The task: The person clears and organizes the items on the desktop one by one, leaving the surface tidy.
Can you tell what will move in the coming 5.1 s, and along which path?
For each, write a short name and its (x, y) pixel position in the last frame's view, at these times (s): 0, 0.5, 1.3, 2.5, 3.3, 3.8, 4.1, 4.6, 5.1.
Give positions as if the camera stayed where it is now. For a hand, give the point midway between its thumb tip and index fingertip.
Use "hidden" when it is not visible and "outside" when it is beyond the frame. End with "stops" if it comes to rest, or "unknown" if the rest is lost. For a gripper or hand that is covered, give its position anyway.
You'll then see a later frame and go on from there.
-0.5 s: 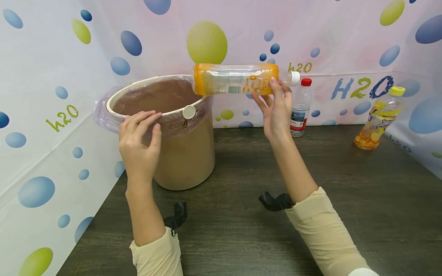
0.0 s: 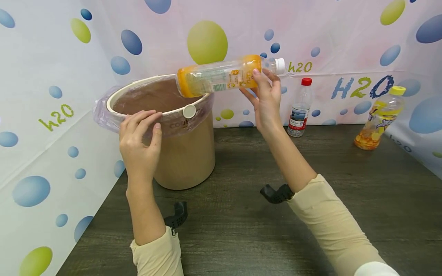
orange-label bottle with white cap: (227, 75) (213, 75) (196, 82) (184, 96) stops
right hand: (259, 70) (243, 64) (219, 64) (202, 78) (210, 79) (256, 85) (287, 85) (353, 86) (405, 94)

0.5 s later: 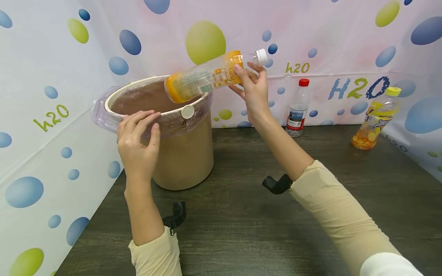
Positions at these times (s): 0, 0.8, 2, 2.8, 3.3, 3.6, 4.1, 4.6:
orange-label bottle with white cap: (213, 74) (196, 82) (183, 96) stops
right hand: (242, 64) (217, 64) (200, 79) (208, 80) (255, 85) (285, 85) (350, 87) (401, 95)

